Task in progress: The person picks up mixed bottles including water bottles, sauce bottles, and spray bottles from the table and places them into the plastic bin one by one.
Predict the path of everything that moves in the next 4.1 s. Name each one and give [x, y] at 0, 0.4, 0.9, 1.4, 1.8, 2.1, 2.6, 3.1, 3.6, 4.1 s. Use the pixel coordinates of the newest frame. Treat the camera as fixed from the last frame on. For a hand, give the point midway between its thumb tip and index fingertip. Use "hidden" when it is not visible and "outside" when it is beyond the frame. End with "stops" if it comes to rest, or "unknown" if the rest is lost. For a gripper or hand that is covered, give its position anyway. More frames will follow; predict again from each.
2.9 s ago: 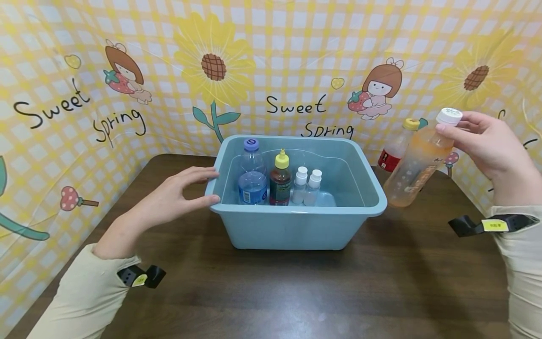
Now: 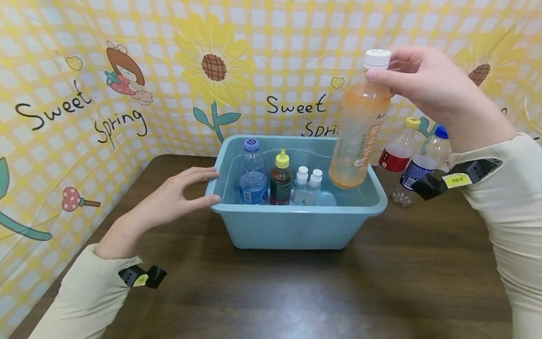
orange drink bottle with white cap: [360, 129] [331, 142] [310, 156] [293, 165] [281, 172] [273, 177] [261, 182] [254, 186] stops
right hand: [358, 79] [329, 98] [303, 118] [286, 131] [272, 142] [264, 148] [251, 156] [245, 161] [244, 162] [261, 142]

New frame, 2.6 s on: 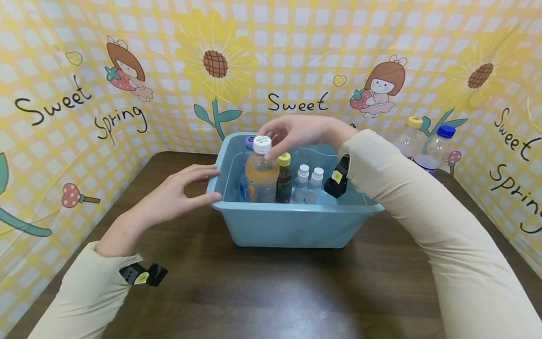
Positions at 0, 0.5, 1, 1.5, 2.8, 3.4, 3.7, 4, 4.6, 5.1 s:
Pepsi bottle with blue cap: [430, 157] [430, 157] [430, 157] [430, 157] [430, 157] [430, 157] [430, 157] [430, 157] [430, 157] [421, 166]
right hand: [253, 154] [246, 160] [245, 160] [262, 140] [377, 107] [429, 108] [445, 112] [445, 121] [436, 131] [428, 134]

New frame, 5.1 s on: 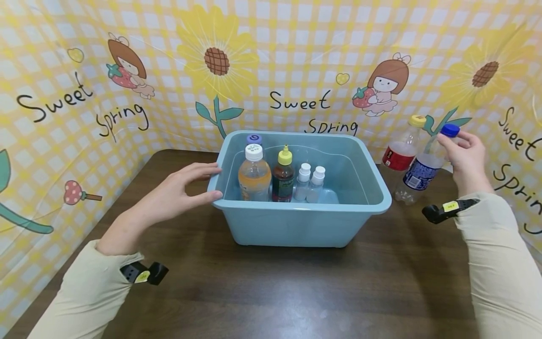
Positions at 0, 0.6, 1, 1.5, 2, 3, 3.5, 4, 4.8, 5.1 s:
Pepsi bottle with blue cap: [425, 166] [427, 166] [431, 163] [439, 161] [445, 158] [447, 145] hidden hidden [431, 118] [425, 117]
right hand: [431, 133] [429, 136] [434, 130] [444, 125] [450, 119] [459, 102] unknown

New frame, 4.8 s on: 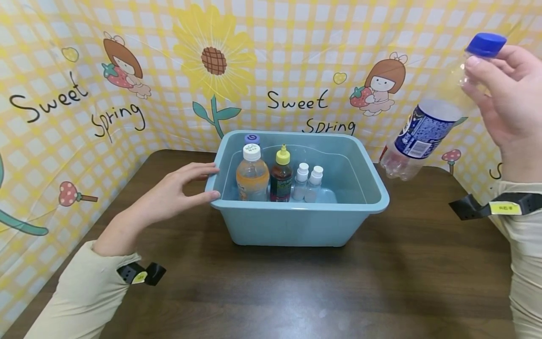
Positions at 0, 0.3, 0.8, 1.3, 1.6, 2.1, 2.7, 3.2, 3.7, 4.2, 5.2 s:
Pepsi bottle with blue cap: [434, 116] [428, 115] [411, 115] [390, 121] [373, 126] [352, 139] [331, 154] [316, 163] [302, 170] [295, 175] [286, 182]
right hand: [457, 60] [450, 58] [431, 56] [400, 60] [382, 67] [353, 85] [329, 110] [313, 123] [300, 133] [290, 142] [280, 155]

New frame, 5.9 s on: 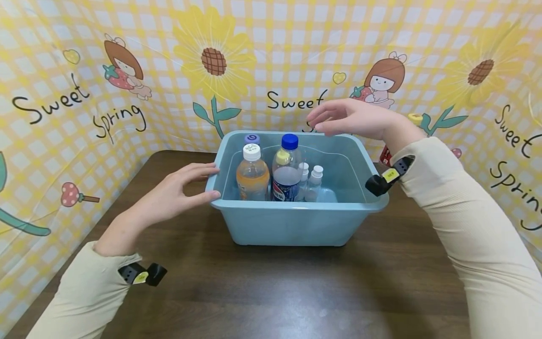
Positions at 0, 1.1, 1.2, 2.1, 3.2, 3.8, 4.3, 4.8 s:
red-label cola bottle with yellow cap: [389, 153] [389, 153] [389, 153] [397, 153] [403, 142] [412, 122] [421, 101] [420, 94]
right hand: [303, 126] [412, 106] [411, 110] [398, 122] [401, 105] unknown

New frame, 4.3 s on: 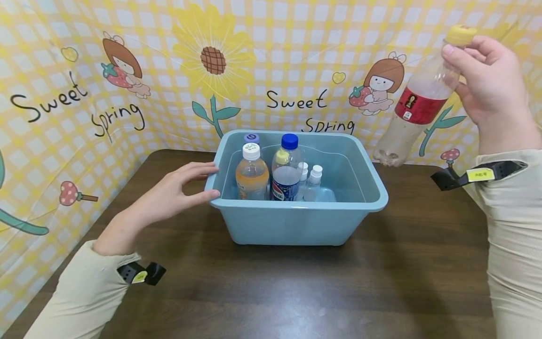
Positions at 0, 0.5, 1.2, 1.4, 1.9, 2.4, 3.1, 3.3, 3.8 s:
red-label cola bottle with yellow cap: [421, 103] [421, 96] [387, 105] [371, 116] [343, 149] [331, 166] [325, 175] [324, 177] hidden
right hand: [433, 50] [435, 34] [396, 42] [376, 58] [341, 108] [328, 129] [321, 144] [319, 148] unknown

